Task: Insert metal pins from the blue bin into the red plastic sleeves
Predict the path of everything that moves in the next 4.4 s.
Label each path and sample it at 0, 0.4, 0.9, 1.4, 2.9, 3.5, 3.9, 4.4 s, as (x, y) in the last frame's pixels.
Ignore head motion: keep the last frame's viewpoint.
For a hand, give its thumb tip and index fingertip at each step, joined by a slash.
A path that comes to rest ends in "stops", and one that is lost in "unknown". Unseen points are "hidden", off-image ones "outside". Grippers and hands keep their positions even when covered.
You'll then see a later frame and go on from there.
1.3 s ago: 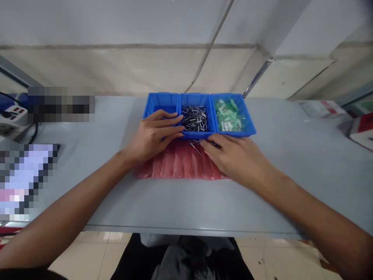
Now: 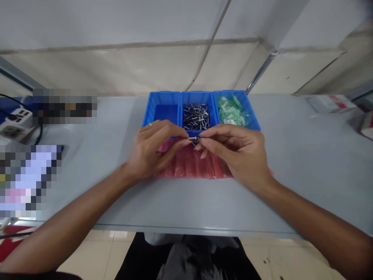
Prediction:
left hand: (190, 143)/(190, 140) (188, 142)/(184, 142) (187, 141)/(186, 143) (179, 138)/(179, 148) (193, 145)/(193, 140) (184, 137)/(181, 144) (181, 139)/(181, 148) (179, 132)/(181, 133)

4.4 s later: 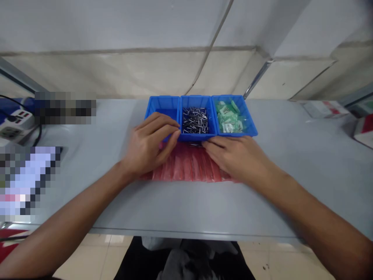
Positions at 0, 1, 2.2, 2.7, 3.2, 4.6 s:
left hand: (178, 135)/(181, 136) (191, 151)/(197, 141) (182, 145)/(181, 149) (186, 146)/(186, 146) (183, 145)/(182, 153) (180, 138)/(188, 131)

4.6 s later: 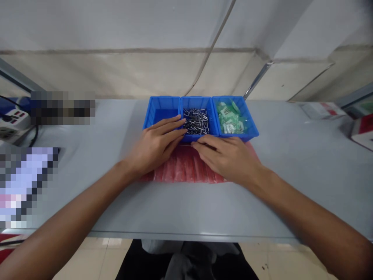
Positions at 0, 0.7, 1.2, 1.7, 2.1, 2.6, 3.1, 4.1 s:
metal rivet pin: hidden (202, 141) (195, 145) (196, 144) (195, 146) (195, 147) hidden hidden
left hand: (182, 139)/(190, 131) (192, 157)/(198, 146) (187, 148)/(188, 149) (186, 148)/(185, 150) (188, 149)/(187, 152) (182, 142)/(180, 152) unknown
right hand: (204, 149)/(193, 147) (202, 148)/(206, 136) (204, 148)/(204, 144) (206, 148)/(208, 142) stops

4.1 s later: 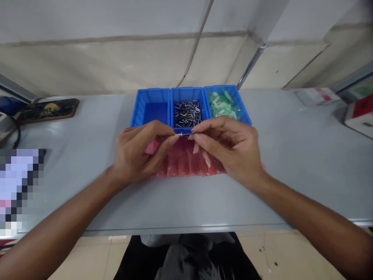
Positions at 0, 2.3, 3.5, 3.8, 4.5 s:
metal rivet pin: hidden hidden (187, 146) (182, 137) (185, 138)
left hand: (176, 140)/(175, 140) (169, 136)/(166, 149) (183, 145)/(182, 144) (174, 136)/(173, 139) (183, 148)/(177, 137)
right hand: (195, 139)/(195, 134) (203, 144)/(190, 145) (195, 141)/(188, 136) (196, 147)/(191, 128) (195, 142)/(197, 136)

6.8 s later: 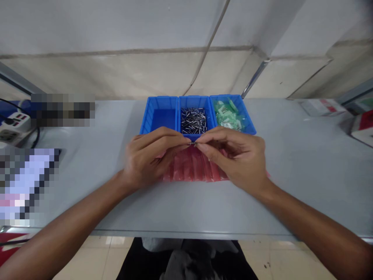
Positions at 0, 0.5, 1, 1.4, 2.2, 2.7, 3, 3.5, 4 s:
left hand: (184, 146)/(191, 143) (184, 146)/(185, 147) (182, 146)/(181, 152) (185, 151)/(185, 151) (183, 148)/(180, 154) (171, 137)/(173, 153) (174, 139)/(173, 154) (176, 139)/(173, 154) (197, 162)/(190, 149)
right hand: (201, 146)/(198, 144) (201, 149)/(201, 142) (200, 151)/(200, 145) (200, 150)/(203, 144) (200, 152)/(203, 143) (219, 127)/(211, 114) (214, 147)/(205, 147) (210, 150)/(192, 144) (199, 149)/(199, 132)

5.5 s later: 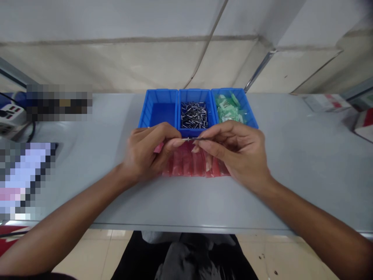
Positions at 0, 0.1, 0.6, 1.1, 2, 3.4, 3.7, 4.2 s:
left hand: (181, 141)/(178, 144) (181, 140)/(178, 145) (189, 146)/(181, 139) (182, 140)/(178, 144) (177, 134)/(173, 148) (192, 147)/(189, 143) (186, 140)/(183, 143) (184, 142)/(181, 142)
right hand: (201, 145)/(203, 139) (201, 145)/(203, 140) (204, 144)/(207, 138) (203, 145)/(207, 137) (202, 143)/(197, 147) (194, 143)/(200, 140) (198, 142)/(199, 138) (202, 143)/(204, 137)

